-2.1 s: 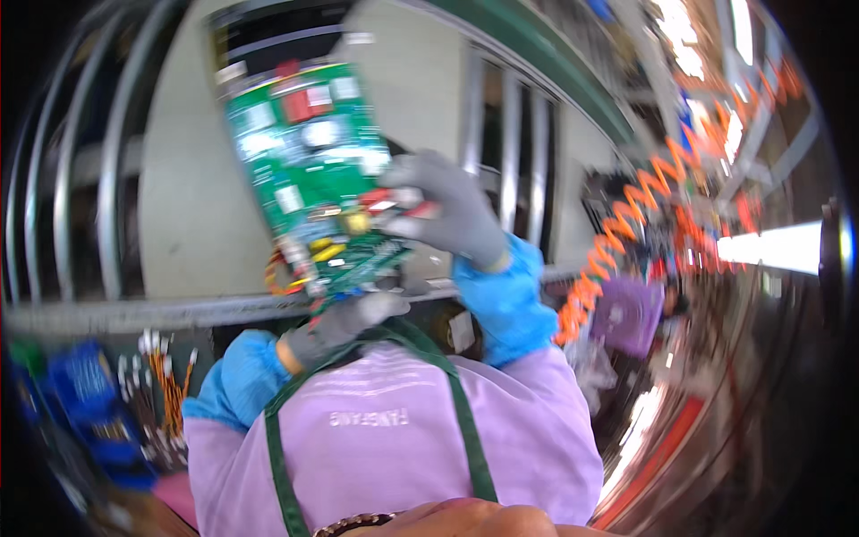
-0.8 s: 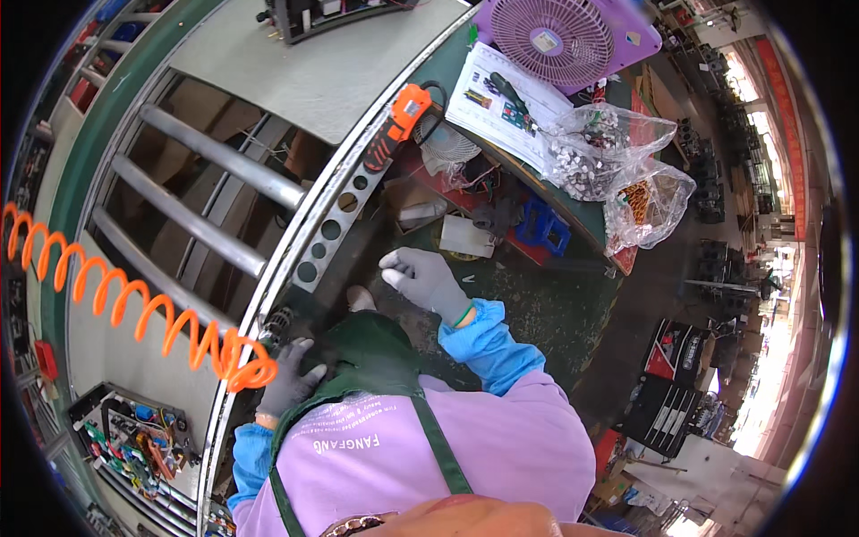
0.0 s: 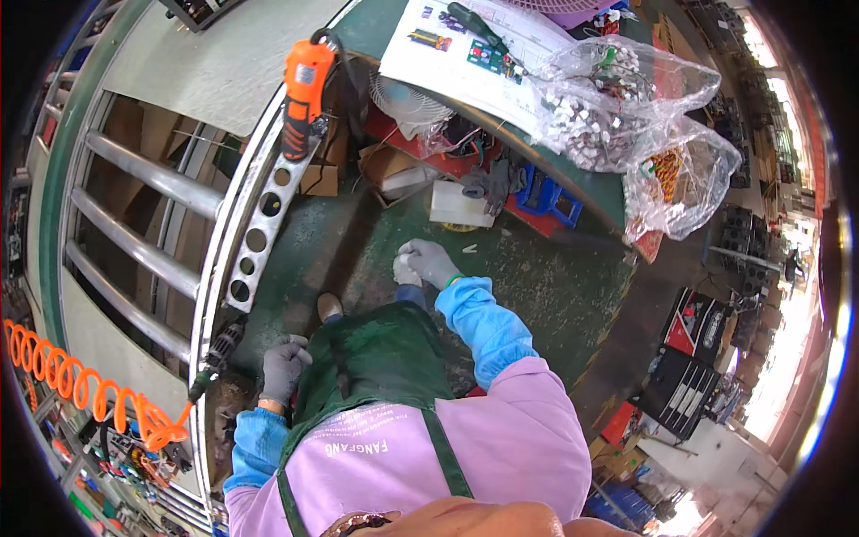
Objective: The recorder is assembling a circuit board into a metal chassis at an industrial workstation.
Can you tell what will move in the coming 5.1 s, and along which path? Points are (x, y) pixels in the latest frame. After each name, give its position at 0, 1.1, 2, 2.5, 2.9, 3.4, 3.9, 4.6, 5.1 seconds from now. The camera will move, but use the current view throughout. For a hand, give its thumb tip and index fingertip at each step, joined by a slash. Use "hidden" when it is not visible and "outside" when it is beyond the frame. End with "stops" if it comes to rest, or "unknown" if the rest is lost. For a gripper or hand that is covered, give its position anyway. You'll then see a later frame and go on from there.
clear bag of white-connector wires: (611, 105) (583, 115) (598, 112) (598, 112) (566, 126) (591, 115) (597, 114) stops
left hand: (304, 359)/(308, 354) (398, 307)/(390, 295) (411, 342)/(396, 299) (446, 214)/(438, 187) (493, 111)/(487, 95) (586, 113)/(597, 96) (580, 114)/(593, 95) (460, 186)/(452, 162) (387, 291)/(381, 283)
right hand: (402, 260)/(401, 254) (585, 121)/(589, 114) (401, 360)/(400, 351) (578, 80)/(580, 62) (592, 110)/(595, 103) (592, 102)/(594, 98) (606, 96)/(613, 101) (662, 110)/(667, 99) (447, 175)/(444, 147)

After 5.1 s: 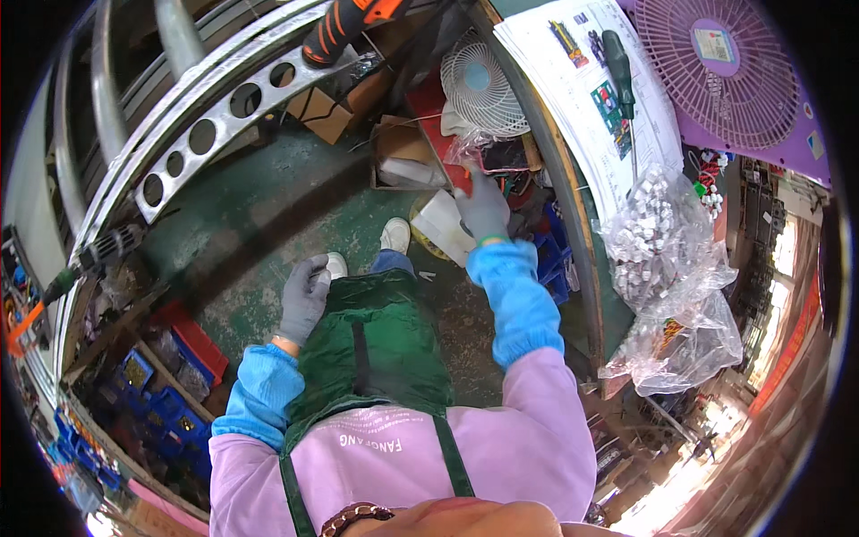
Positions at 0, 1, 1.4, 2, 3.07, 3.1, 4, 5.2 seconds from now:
green-handled slim screwdriver: hidden (504, 195) (504, 195) (504, 195) (298, 286) (275, 303) hidden hidden
small crumpled clear plastic bag: (468, 149) (519, 180) (515, 153) (527, 151) hidden hidden hidden hidden
left hand: (326, 275)/(324, 262) (373, 252)/(376, 239) (388, 237)/(392, 225) (492, 165)/(486, 154) (283, 304)/(281, 301) (270, 317)/(267, 311) (40, 384)/(42, 373) unknown
right hand: (462, 191)/(477, 162) (542, 192)/(540, 189) (534, 163)/(532, 162) (547, 147)/(544, 143) (336, 294)/(318, 270) (301, 325)/(272, 296) unknown

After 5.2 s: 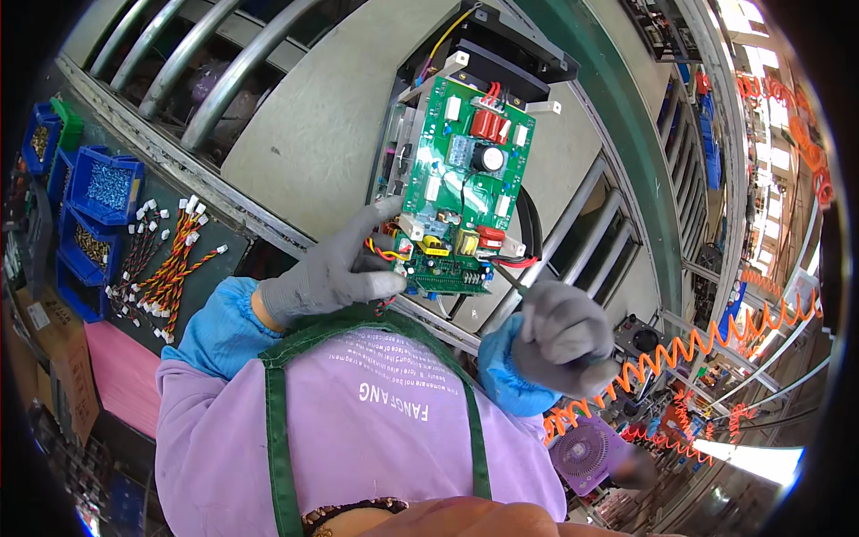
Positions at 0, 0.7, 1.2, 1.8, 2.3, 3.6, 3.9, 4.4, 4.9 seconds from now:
green-handled slim screwdriver: (532, 297) (576, 303) (545, 308) (537, 250) (548, 263) (539, 312) (530, 293) (598, 286) (414, 349)
left hand: (396, 282)/(397, 207) (399, 281)/(402, 205) (399, 282)/(402, 208) (404, 289)/(400, 212) (402, 278)/(398, 208) (406, 273)/(402, 208) (404, 275)/(398, 209) (423, 273)/(420, 203) (386, 386)/(415, 341)
right hand: (621, 377)/(550, 354) (705, 356)/(638, 370) (652, 379)/(589, 375) (654, 233)/(610, 264) (675, 267)/(628, 290) (636, 397)/(578, 382) (632, 356)/(579, 352) (704, 306)/(682, 312) (547, 379)/(515, 376)

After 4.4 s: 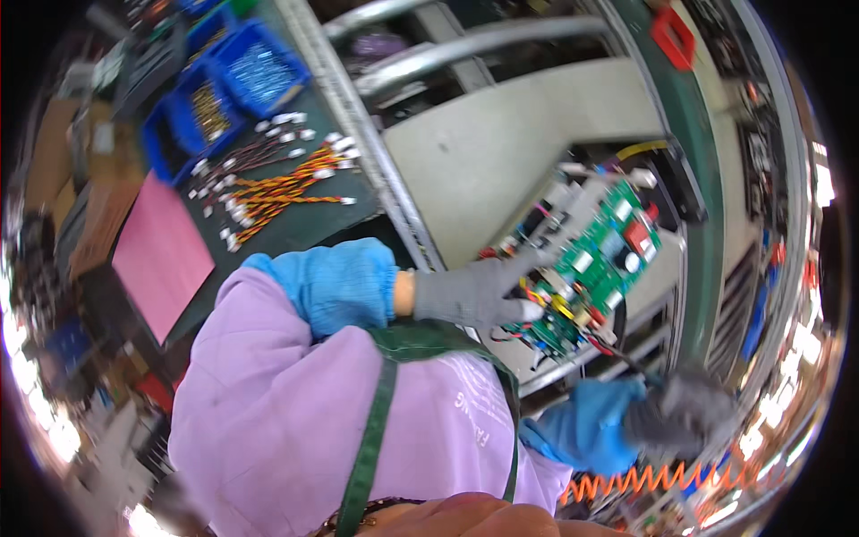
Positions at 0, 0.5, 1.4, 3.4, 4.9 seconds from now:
green-handled slim screwdriver: (650, 377) (511, 380) (494, 503) hidden hidden
left hand: (529, 313)/(548, 257) (484, 393)/(518, 365) (506, 477)/(515, 474) (440, 384)/(443, 366) (184, 216)/(175, 203)
right hand: (717, 416)/(701, 416) (617, 423)/(594, 415) (484, 510)/(488, 506) (453, 401)/(450, 397) (460, 301)/(463, 295)

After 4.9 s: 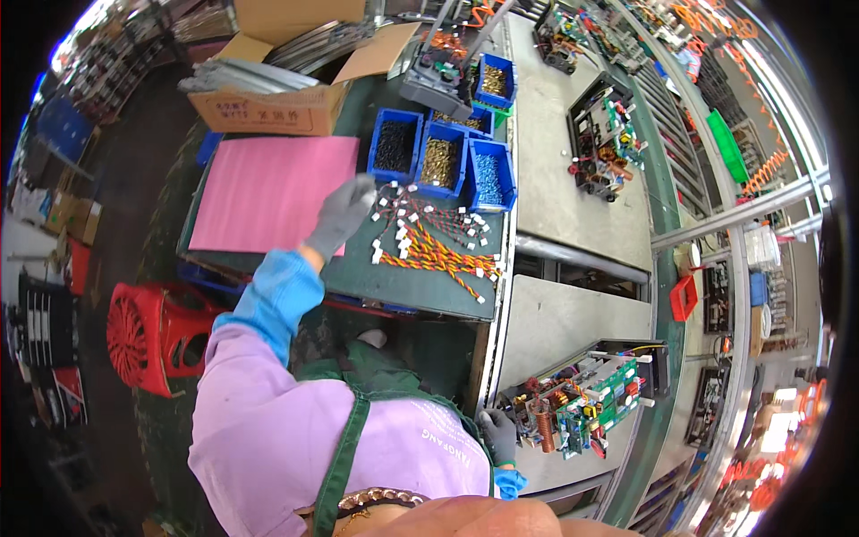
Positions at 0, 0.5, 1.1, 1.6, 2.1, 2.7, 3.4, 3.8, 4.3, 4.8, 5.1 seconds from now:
gray and blue plastic panel with metal rails and wires: (439, 81) (426, 81) (597, 110) outside outside (563, 526) (528, 503) (511, 506) (507, 512) (505, 518) (501, 526)
left hand: (371, 193)/(367, 177) (419, 85)/(412, 81) (498, 79)/(516, 85) (561, 482)/(559, 496) outside/(624, 536) (618, 443)/(631, 441) (522, 410)/(519, 412) (515, 421)/(514, 420) (520, 430)/(526, 424) (516, 429)/(525, 419) (520, 424)/(530, 417)
right hand: (484, 415)/(483, 413) (451, 448)/(450, 447) (518, 446)/(519, 437) outside/(662, 521) outside outside outside outside outside outside outside

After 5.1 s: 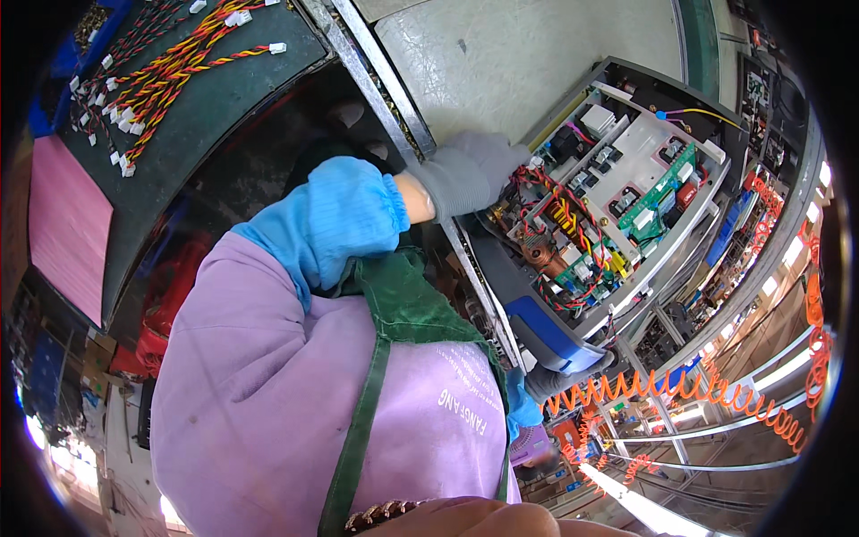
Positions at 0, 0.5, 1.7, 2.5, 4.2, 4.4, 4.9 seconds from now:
gray and blue plastic panel with metal rails and wires: (534, 320) (534, 319) (541, 315) (538, 317) (557, 294) stops
left hand: (502, 182)/(516, 160) (517, 174)/(528, 152) (538, 199)/(542, 186) (509, 179)/(516, 172) (528, 171)/(532, 159) (531, 173)/(538, 164) (535, 179)/(552, 166)
right hand: (585, 359)/(608, 351) (582, 358)/(610, 352) (582, 360)/(609, 347) (583, 356)/(609, 349) (574, 356)/(625, 341) stops

